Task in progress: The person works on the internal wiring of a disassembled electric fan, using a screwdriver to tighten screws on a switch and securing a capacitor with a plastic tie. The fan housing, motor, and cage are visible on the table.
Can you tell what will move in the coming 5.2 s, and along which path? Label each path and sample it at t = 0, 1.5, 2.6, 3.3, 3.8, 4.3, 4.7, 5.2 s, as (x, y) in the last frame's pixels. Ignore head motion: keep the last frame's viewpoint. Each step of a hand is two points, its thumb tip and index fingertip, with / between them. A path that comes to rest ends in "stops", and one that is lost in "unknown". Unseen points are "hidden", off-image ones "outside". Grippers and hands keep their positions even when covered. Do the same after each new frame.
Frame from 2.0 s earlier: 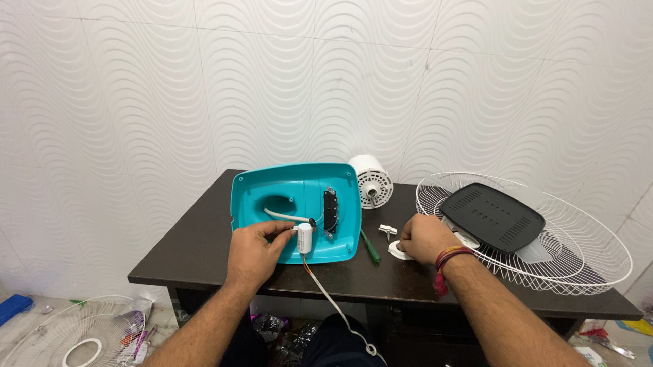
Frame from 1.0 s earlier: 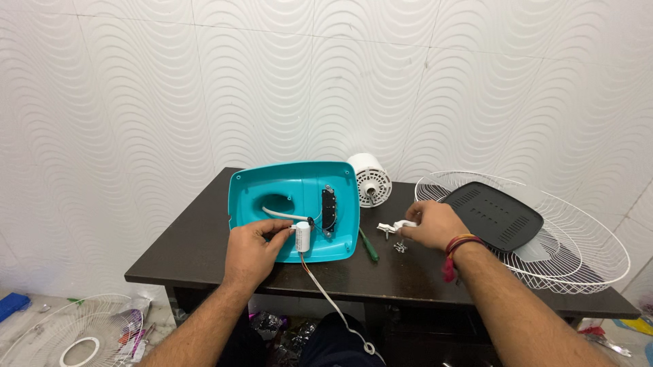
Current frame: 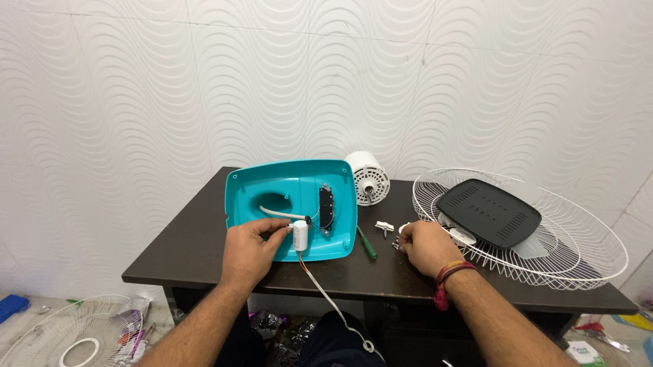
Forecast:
green-handled screwdriver: (366, 244) (366, 244) (366, 244) (366, 244) (366, 244) (366, 244) (373, 225) (310, 242)
right hand: (404, 246)/(402, 247) (292, 232)/(291, 227) (293, 228)/(294, 227) (294, 220)/(295, 225) (295, 223)/(293, 225) (366, 229)/(376, 226) (374, 225)/(381, 227) (304, 245)/(317, 245)

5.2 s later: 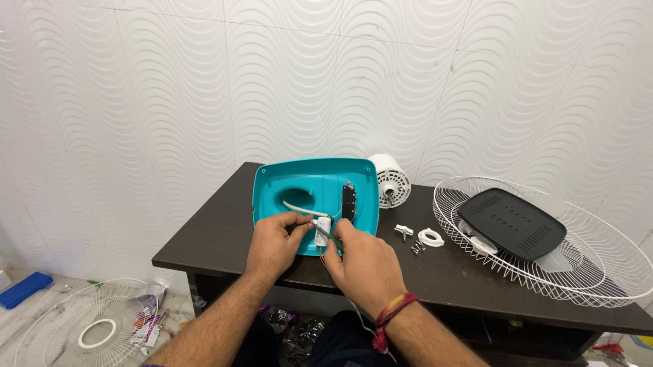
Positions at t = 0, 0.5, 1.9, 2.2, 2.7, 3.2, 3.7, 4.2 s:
right hand: (326, 243)/(338, 245) (326, 243)/(336, 239) (319, 237)/(319, 220) (328, 238)/(330, 233) (329, 241)/(329, 235) (318, 242)/(313, 225) (322, 246)/(315, 228) (323, 238)/(324, 225)

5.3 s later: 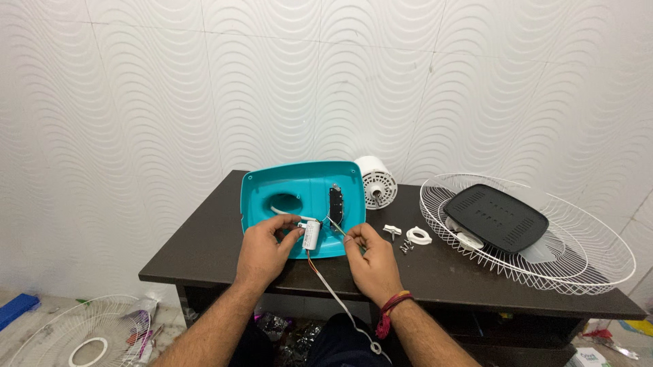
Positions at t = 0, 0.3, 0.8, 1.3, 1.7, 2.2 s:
white cylindrical capacitor: (311, 234) (314, 248) stops
green-handled screwdriver: (346, 236) (350, 239) (350, 242) (310, 245) (325, 264) (324, 260)
left hand: (302, 234)/(298, 224) (287, 229)/(290, 221) (260, 230)/(249, 205) (261, 234)/(260, 210) (286, 235)/(262, 215) (291, 238)/(258, 216)
right hand: (349, 240)/(348, 243) (350, 241)/(349, 243) (348, 242)/(349, 245) (309, 250)/(312, 243) (318, 262)/(320, 260) (318, 261)/(322, 260)

